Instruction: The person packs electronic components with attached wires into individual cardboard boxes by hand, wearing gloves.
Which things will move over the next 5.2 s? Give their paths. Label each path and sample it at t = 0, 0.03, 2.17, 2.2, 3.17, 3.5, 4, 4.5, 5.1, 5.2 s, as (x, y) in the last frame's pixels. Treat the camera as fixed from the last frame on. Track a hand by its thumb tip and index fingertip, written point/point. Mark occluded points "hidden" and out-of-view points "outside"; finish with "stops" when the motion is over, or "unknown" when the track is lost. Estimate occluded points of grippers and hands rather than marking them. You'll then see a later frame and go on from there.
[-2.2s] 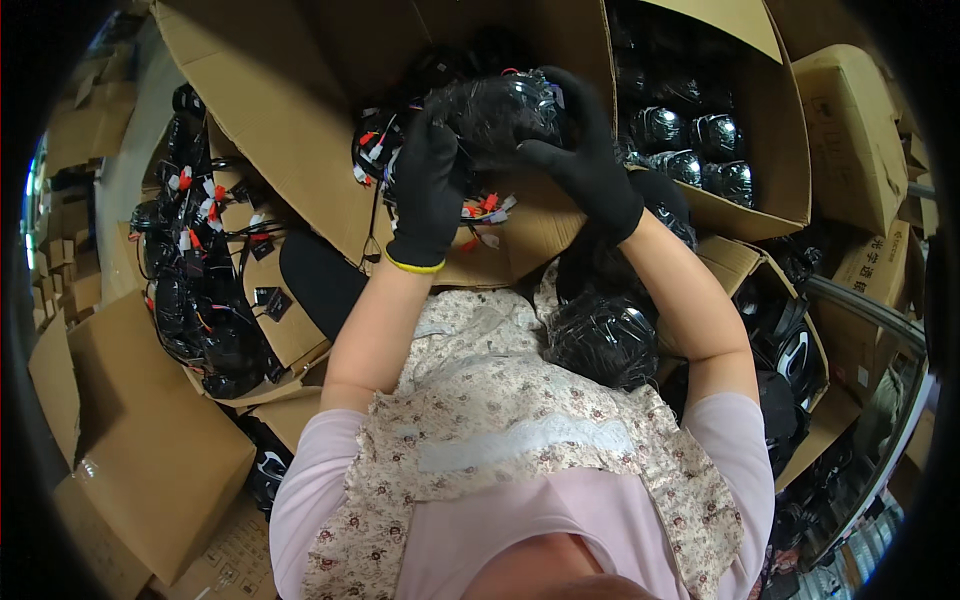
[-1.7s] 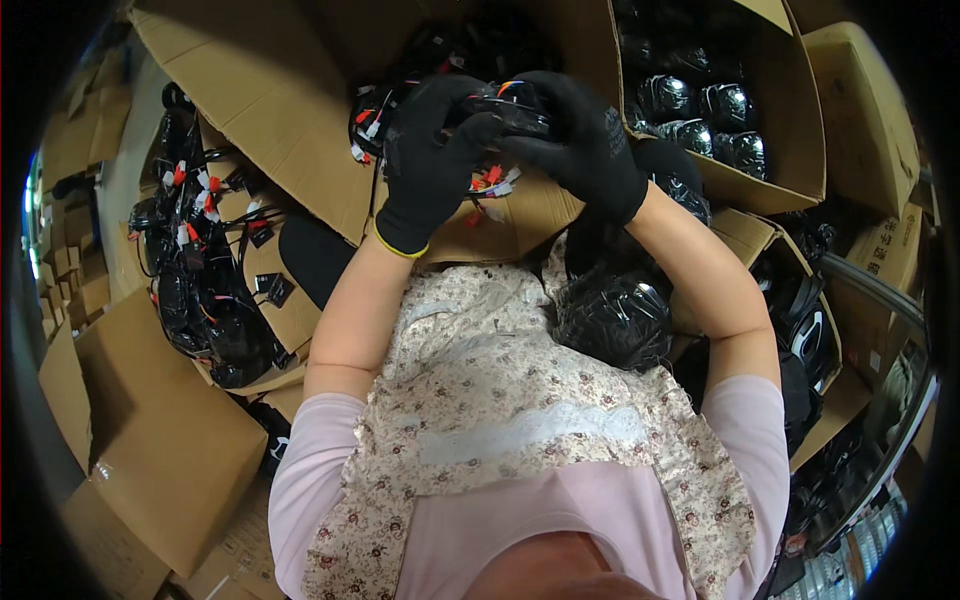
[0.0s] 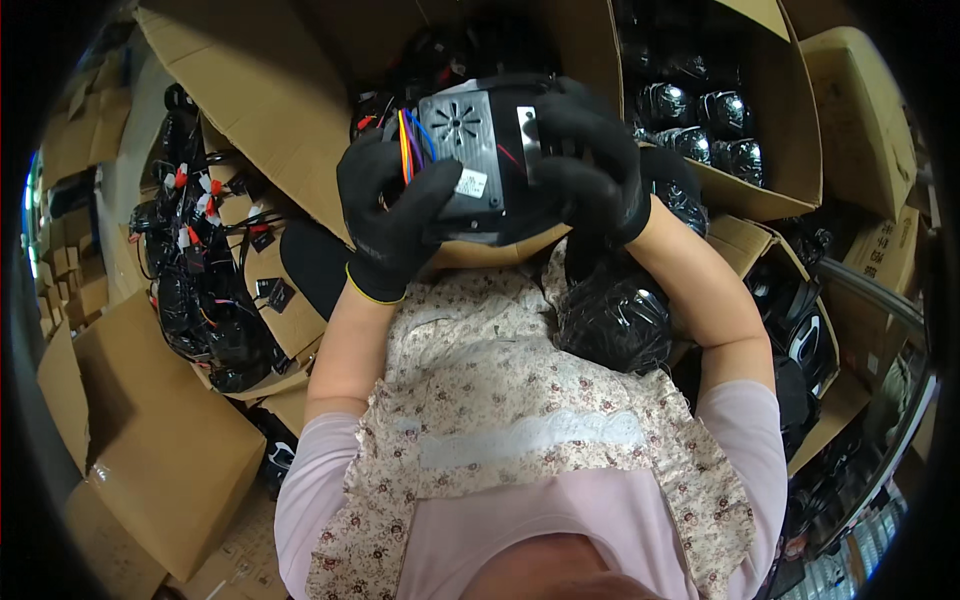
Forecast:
black display unit with film-wrapped cover: (477, 162) (475, 162) (148, 281) stops
film-wrapped glossy black cover: (678, 202) (678, 202) (646, 217) (643, 215) (642, 82) (600, 33) (577, 61) (497, 99) (491, 127) (500, 112)
black digital display with wires: hidden hidden hidden hidden hidden hidden (454, 89) (470, 52) (471, 101) (468, 91)
black digital display with wires: hidden hidden (410, 161) (411, 154) (372, 151) (426, 164) (384, 177) stops
left hand: (451, 177)/(441, 150) (454, 184)/(447, 164) (425, 172)/(417, 140) (429, 162)/(415, 131) (336, 182)/(354, 154) (436, 166)/(411, 143) (412, 104)/(402, 99) (460, 144)/(457, 114) (446, 126)/(458, 107) (422, 121)/(447, 101)
right hand: (525, 171)/(537, 154) (527, 176)/(534, 161) (670, 262)/(661, 183) (672, 263)/(661, 183) (695, 105)/(682, 73) (644, 64)/(642, 29) (592, 59)/(588, 34) (568, 80)/(538, 75) (547, 90)/(523, 78) (558, 83)/(531, 68)

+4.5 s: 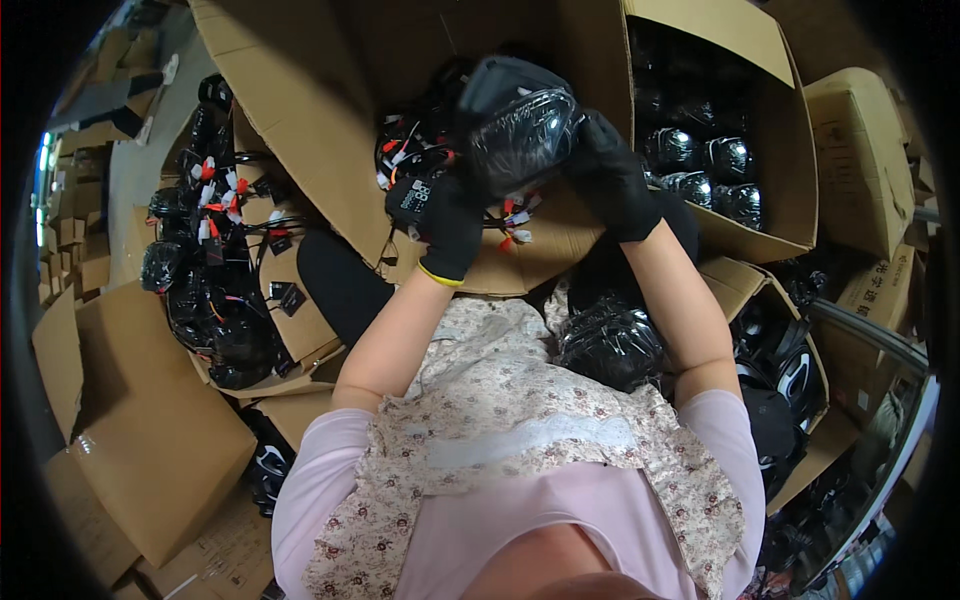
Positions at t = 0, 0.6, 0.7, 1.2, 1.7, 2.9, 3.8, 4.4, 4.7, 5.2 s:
film-wrapped glossy black cover: (525, 138) (523, 162) (535, 149) (541, 150) (526, 150) (523, 158) (511, 169) (495, 185) (435, 211) (128, 200)
black digital display with wires: (502, 90) (504, 136) (504, 126) (530, 142) (519, 143) (516, 147) (511, 159) (496, 172) (434, 194) (131, 205)
left hand: (484, 175)/(484, 147) (477, 157)/(488, 141) (456, 150)/(479, 134) (507, 179)/(496, 138) (509, 170)/(486, 142) (510, 166)/(501, 107) (495, 177)/(494, 137) (482, 194)/(476, 164) (363, 230)/(356, 191) (101, 244)/(102, 221)
right hand: (589, 126)/(563, 120) (569, 134)/(549, 120) (580, 128)/(557, 112) (586, 135)/(573, 121) (581, 131)/(575, 111) (530, 175)/(531, 133) (515, 191)/(530, 137) (508, 193)/(509, 135) (516, 206)/(502, 148) (532, 176)/(524, 141)

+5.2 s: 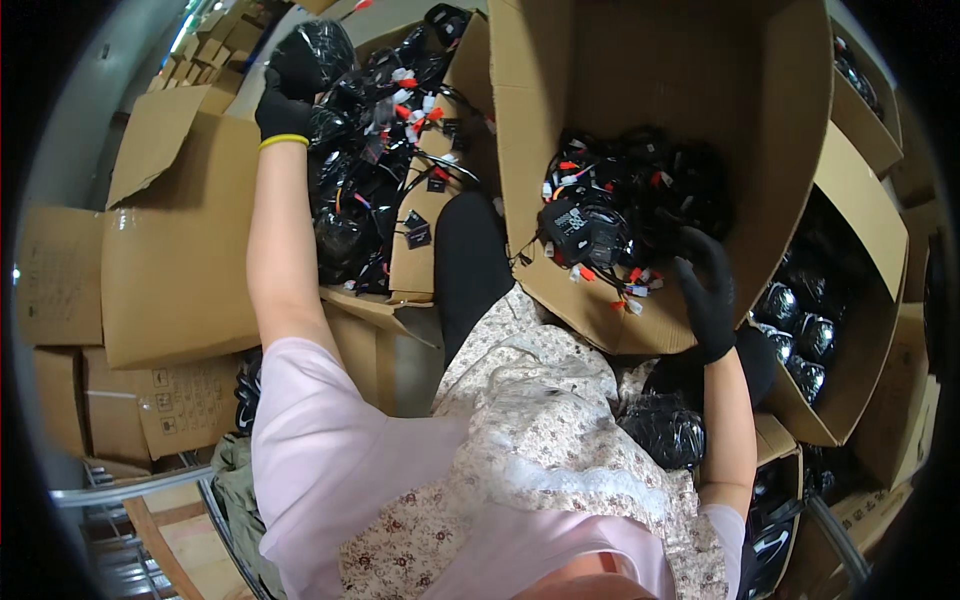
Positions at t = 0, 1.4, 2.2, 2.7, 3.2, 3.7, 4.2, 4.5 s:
film-wrapped glossy black cover: (315, 54) (348, 90) stops
black digital display with wires: (315, 60) (348, 94) stops
black digital display with wires: (570, 225) (603, 233) (556, 97) (629, 197) (632, 209) stops
film-wrapped glossy black cover: (663, 429) (660, 435) (663, 441) (825, 282) (780, 194) (788, 199) stops
left hand: (269, 70)/(281, 53) (585, 208)/(593, 194) (423, 69)/(472, 37) (589, 159)/(595, 160) (707, 215)/(707, 196) (656, 150)/(656, 139) (655, 115)/(644, 88) (677, 234)/(685, 225)
right hand: (681, 262)/(690, 232) (669, 467)/(698, 445) (679, 485)/(688, 466) (854, 319)/(861, 283) (814, 227)/(815, 193) (820, 236)/(816, 202) (800, 219)/(810, 189) (784, 226)/(800, 208)

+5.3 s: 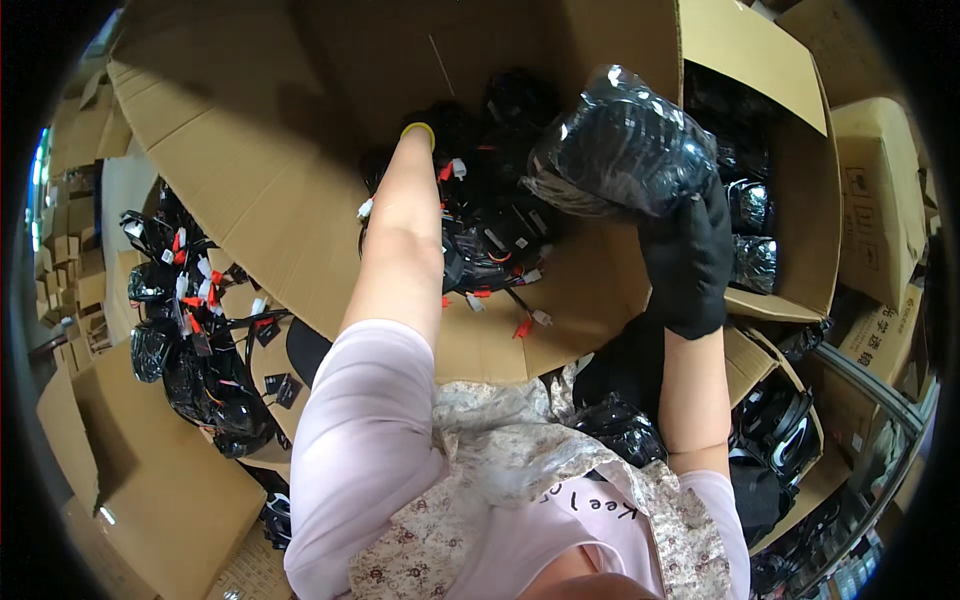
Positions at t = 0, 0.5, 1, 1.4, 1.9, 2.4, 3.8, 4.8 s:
film-wrapped glossy black cover: (622, 147) (605, 143) (605, 135) (508, 222) (504, 222) (499, 216) (496, 215) (474, 229)
black digital display with wires: hidden (377, 111) (251, 162) (475, 179) (492, 201) (493, 201) (494, 203) (474, 220)
left hand: (465, 138)/(463, 118) (338, 140)/(337, 123) (189, 251)/(190, 201) (421, 214)/(427, 180) (433, 233)/(449, 196) (472, 247)/(449, 203) (480, 224)/(472, 184) (477, 252)/(454, 216)
right hand: (651, 199)/(657, 155) (641, 194)/(654, 144) (643, 178)/(649, 145) (564, 215)/(549, 182) (566, 200)/(537, 187) (558, 199)/(572, 156) (513, 210)/(516, 190) (490, 246)/(499, 209)

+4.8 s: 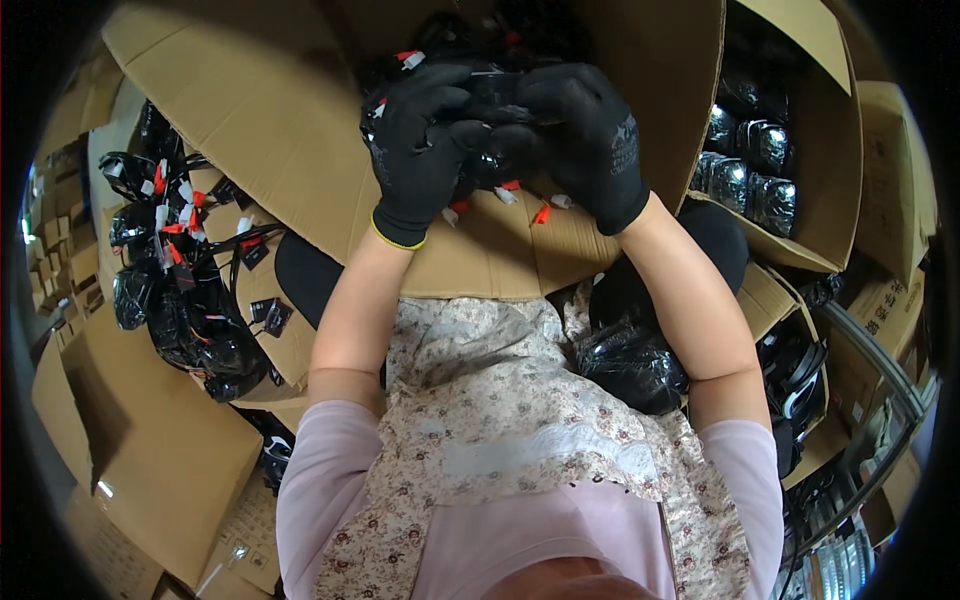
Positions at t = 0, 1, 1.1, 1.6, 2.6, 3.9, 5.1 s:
film-wrapped glossy black cover: (495, 112) (506, 125) (505, 124) (652, 43) (727, 91) (726, 78) (498, 128)
black digital display with wires: (495, 102) (507, 114) (505, 114) (648, 31) (717, 72) (716, 64) (492, 142)
left hand: (497, 138)/(472, 97) (500, 146)/(490, 119) (499, 147)/(490, 121) (475, 95)/(463, 58) (494, 115)/(494, 89) (404, 36)/(449, 28) (462, 222)/(438, 115)
right hand: (511, 135)/(525, 89) (511, 117)/(515, 86) (511, 117)/(514, 87) (725, 51)/(664, 2) (792, 73)/(715, 34) (787, 77)/(739, 12) (630, 88)/(588, 37)

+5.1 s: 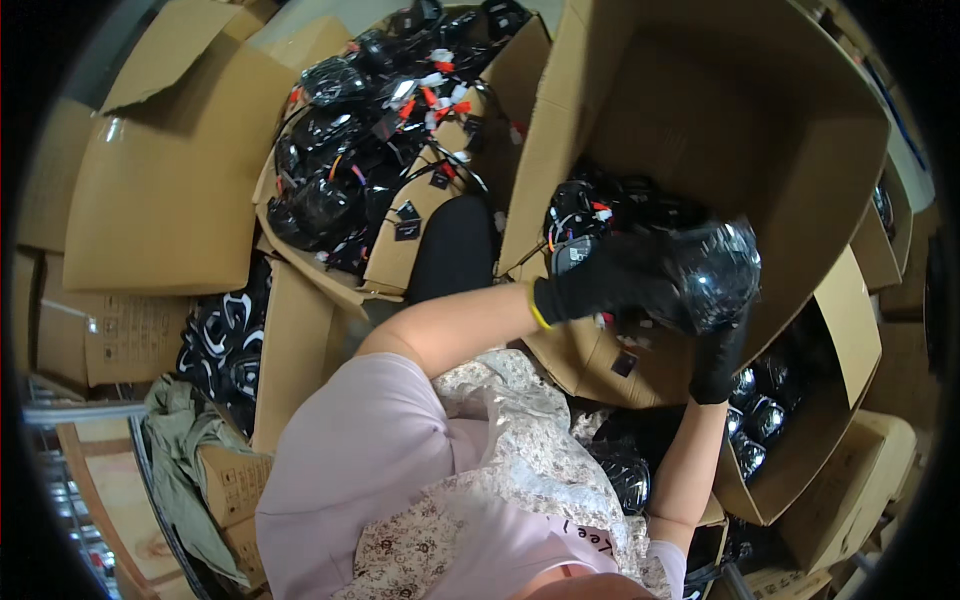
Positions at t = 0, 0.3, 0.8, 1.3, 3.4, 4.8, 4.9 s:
black digital display with wires: (573, 258) (573, 258) (573, 258) (585, 263) hidden (642, 343) (642, 343)
film-wrapped glossy black cover: (705, 273) (318, 54) (341, 233) (352, 249) stops
black digital display with wires: (698, 276) (319, 58) (341, 233) (352, 249) stops
black digital display with wires: hidden hidden hidden hidden (618, 287) (625, 206) (599, 193)
left hand: (663, 294)/(689, 245) (248, 80)/(301, 25) (316, 217)/(329, 209) (568, 278)/(579, 262) (637, 289)/(640, 292) (537, 126)/(635, 125) (579, 171)/(646, 153)
right hand: (744, 307)/(741, 271) (729, 296)/(713, 264) (738, 299)/(731, 275) (738, 389)/(742, 364) (651, 366)/(690, 325) (720, 421)/(753, 376) (686, 448)/(694, 436)

